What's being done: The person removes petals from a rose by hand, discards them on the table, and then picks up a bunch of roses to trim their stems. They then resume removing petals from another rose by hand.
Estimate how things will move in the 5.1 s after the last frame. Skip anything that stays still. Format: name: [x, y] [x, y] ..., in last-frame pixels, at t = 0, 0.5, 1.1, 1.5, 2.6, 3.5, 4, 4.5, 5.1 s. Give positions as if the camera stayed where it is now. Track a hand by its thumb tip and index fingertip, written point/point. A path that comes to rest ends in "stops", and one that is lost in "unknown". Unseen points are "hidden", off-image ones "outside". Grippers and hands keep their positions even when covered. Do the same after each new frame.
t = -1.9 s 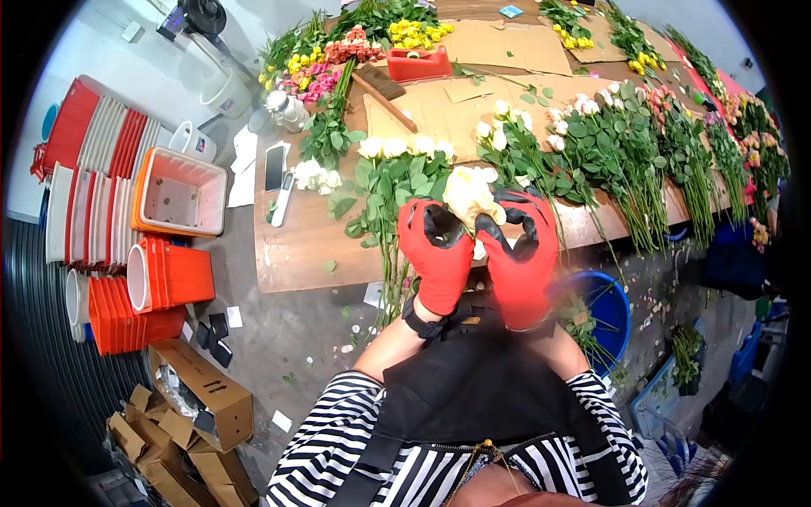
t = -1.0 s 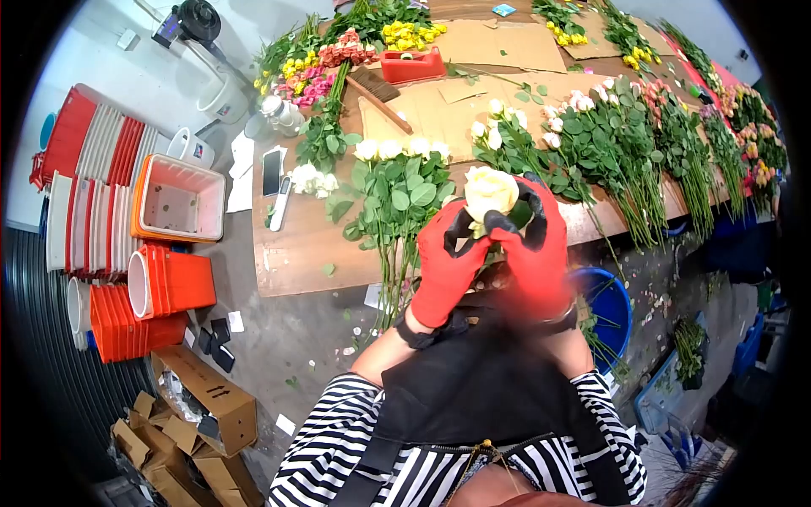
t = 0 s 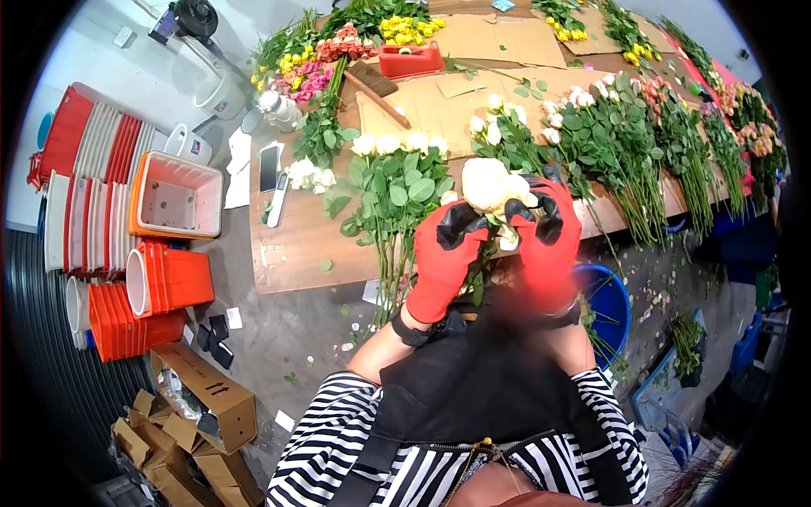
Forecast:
cream rose with leafy stem: [488, 200] [479, 203] [441, 198] [458, 192] [437, 167] [524, 160] hidden hidden hidden
pale yellow rose with leafy stem: hidden hidden hidden hidden hidden hidden [406, 177] [432, 170] [460, 163]
left hand: [476, 228]/[470, 206] [463, 232]/[452, 202] [427, 227]/[430, 211] [446, 218]/[445, 198] [394, 191]/[391, 179] [413, 264]/[402, 247] [382, 248]/[377, 240] [400, 252]/[400, 241] [419, 250]/[427, 244]
right hand: [511, 211]/[524, 187] [513, 228]/[526, 185] [531, 215]/[538, 194] [528, 229]/[535, 202] [526, 251]/[526, 233] [553, 253]/[569, 220] [507, 237]/[528, 206] [449, 219]/[454, 200] [445, 207]/[444, 204]

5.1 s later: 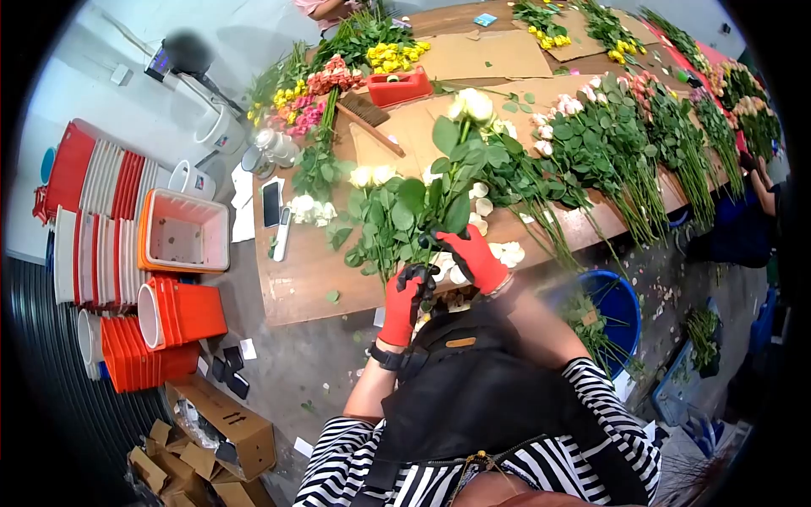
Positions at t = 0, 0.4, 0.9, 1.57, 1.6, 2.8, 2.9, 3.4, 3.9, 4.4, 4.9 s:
pale yellow rose with leafy stem: [450, 190] [451, 181] [418, 226] [456, 250] [459, 250] [460, 241] [460, 239] [458, 234] [447, 239] [449, 232] [440, 228]
left hand: [418, 278]/[426, 271] [408, 258]/[413, 243] [417, 252]/[398, 221] [444, 274]/[428, 244] [445, 274]/[430, 244] [451, 270]/[438, 242] [449, 270]/[439, 240] [456, 260]/[431, 243] [449, 257]/[429, 240] [455, 252]/[422, 238] [447, 250]/[429, 227]
right hand: [439, 235]/[438, 231] [449, 238]/[457, 216] [473, 278]/[470, 253] [481, 259]/[494, 229] [485, 254]/[494, 225] [490, 247]/[500, 219] [504, 238]/[510, 212] [481, 267]/[494, 225] [504, 255]/[513, 225] [466, 259]/[483, 225] [477, 274]/[480, 246]

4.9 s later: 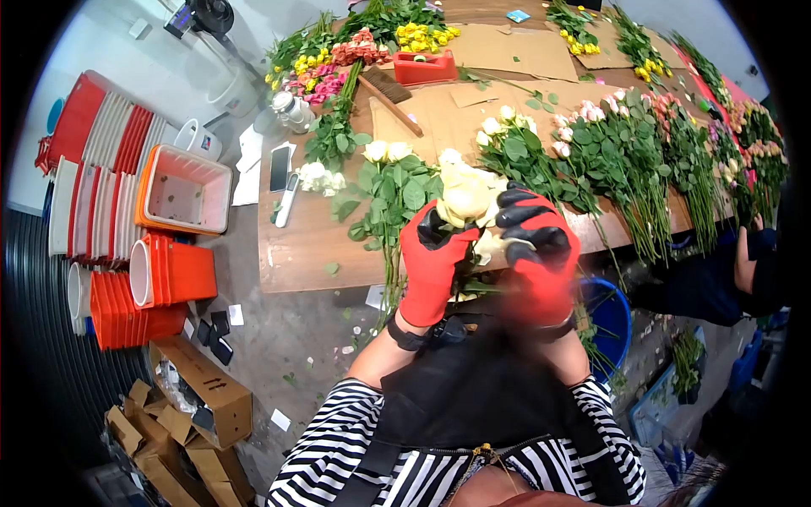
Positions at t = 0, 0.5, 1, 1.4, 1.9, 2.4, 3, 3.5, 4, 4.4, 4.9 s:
pale yellow rose with leafy stem: [466, 207] [484, 207] [491, 213] [488, 226] [390, 199] [532, 172] hidden hidden hidden hidden hidden
cream rose with leafy stem: [430, 188] [430, 188] [430, 188] [430, 188] [430, 188] [430, 188] [441, 198] [452, 168] [438, 154] [455, 200] [493, 218]
left hand: [468, 230]/[452, 206] [474, 235]/[468, 212] [471, 243]/[470, 214] [466, 256]/[464, 228] [341, 199]/[355, 175] [421, 244]/[406, 227] [421, 259]/[415, 243] [436, 269]/[414, 230] [401, 188]/[386, 149] [454, 231]/[452, 198] [473, 248]/[461, 216]
right hand: [502, 257]/[509, 229] [517, 220]/[526, 193] [526, 225]/[533, 179] [519, 215]/[517, 191] [490, 282]/[493, 234] [553, 236]/[565, 218] [487, 241]/[491, 227] [440, 207]/[447, 187] [480, 233]/[488, 202] [496, 269]/[497, 232] [512, 233]/[530, 205]

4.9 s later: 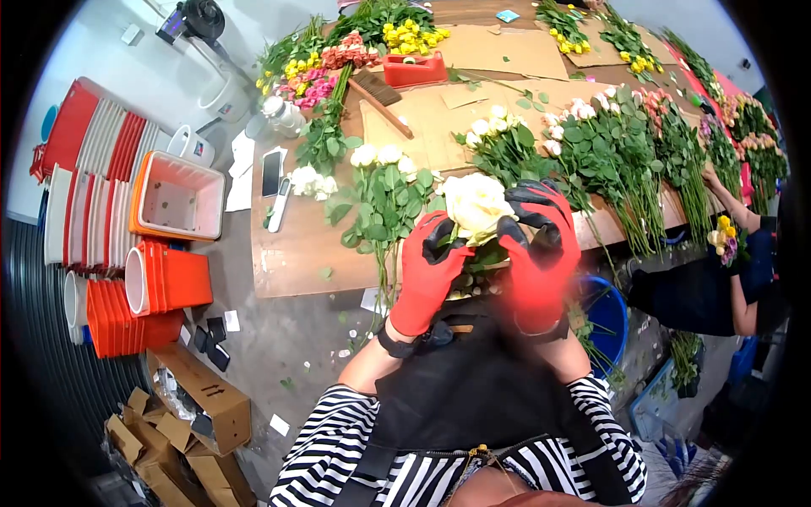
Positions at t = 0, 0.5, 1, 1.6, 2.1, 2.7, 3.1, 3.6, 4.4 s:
cream rose with leafy stem: [478, 218] [447, 224] [477, 226] [448, 241] [472, 242] [473, 242] [452, 228] [460, 211] [456, 215]
right hand: [501, 233]/[519, 204] [550, 234]/[551, 198] [501, 232]/[515, 203] [533, 247]/[540, 207] [515, 236]/[522, 210] [497, 244]/[510, 222] [536, 238]/[524, 211] [482, 246]/[493, 226] [507, 215]/[510, 191]

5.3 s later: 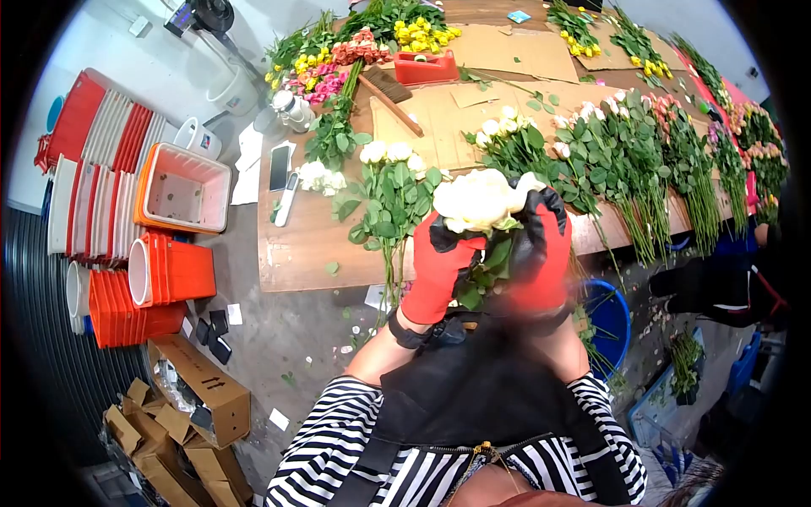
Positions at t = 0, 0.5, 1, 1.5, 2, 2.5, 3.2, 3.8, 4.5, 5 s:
cream rose with leafy stem: [476, 215] [483, 210] [454, 206] [392, 201] [541, 167] hidden hidden hidden hidden hidden
cream rose with leafy stem: hidden hidden hidden hidden [440, 228] [450, 202] [469, 212] [484, 235] stops
left hand: [470, 239]/[472, 207] [472, 236]/[457, 211] [450, 225]/[450, 199] [324, 174]/[332, 152] [430, 277]/[418, 267] [441, 263]/[432, 250] [462, 236]/[447, 205] [474, 258]/[458, 225] [466, 249]/[461, 223] [465, 250]/[460, 227]
right hand: [524, 214]/[533, 193] [512, 229]/[528, 202] [530, 249]/[542, 221] [465, 300]/[466, 249] [564, 229]/[571, 215] [515, 231]/[527, 212] [471, 273]/[473, 254] [513, 256]/[527, 219] [531, 259]/[533, 223] [549, 231]/[545, 206]

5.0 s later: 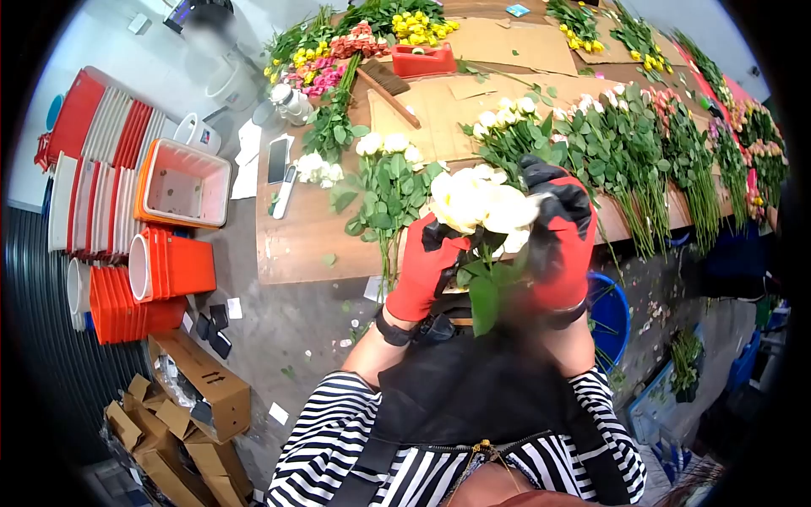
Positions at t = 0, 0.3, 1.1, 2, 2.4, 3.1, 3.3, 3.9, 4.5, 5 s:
cream rose with leafy stem: [474, 218] [465, 197] [469, 197] [468, 193] [470, 194] [462, 199] [477, 205] [458, 196] [478, 206] [466, 204]
left hand: [457, 237]/[452, 214] [469, 227]/[451, 196] [475, 228]/[465, 199] [467, 222]/[455, 204] [469, 221]/[461, 199] [463, 224]/[454, 196] [471, 238]/[457, 215] [447, 215]/[449, 196] [459, 237]/[445, 212] [445, 226]/[440, 196]
right hand: [541, 216]/[536, 191] [548, 226]/[536, 191] [515, 214]/[529, 188] [489, 225]/[498, 195] [506, 234]/[512, 202] [521, 241]/[520, 214] [502, 213]/[511, 178] [527, 196]/[518, 175] [507, 214]/[513, 184] [512, 212]/[510, 190]

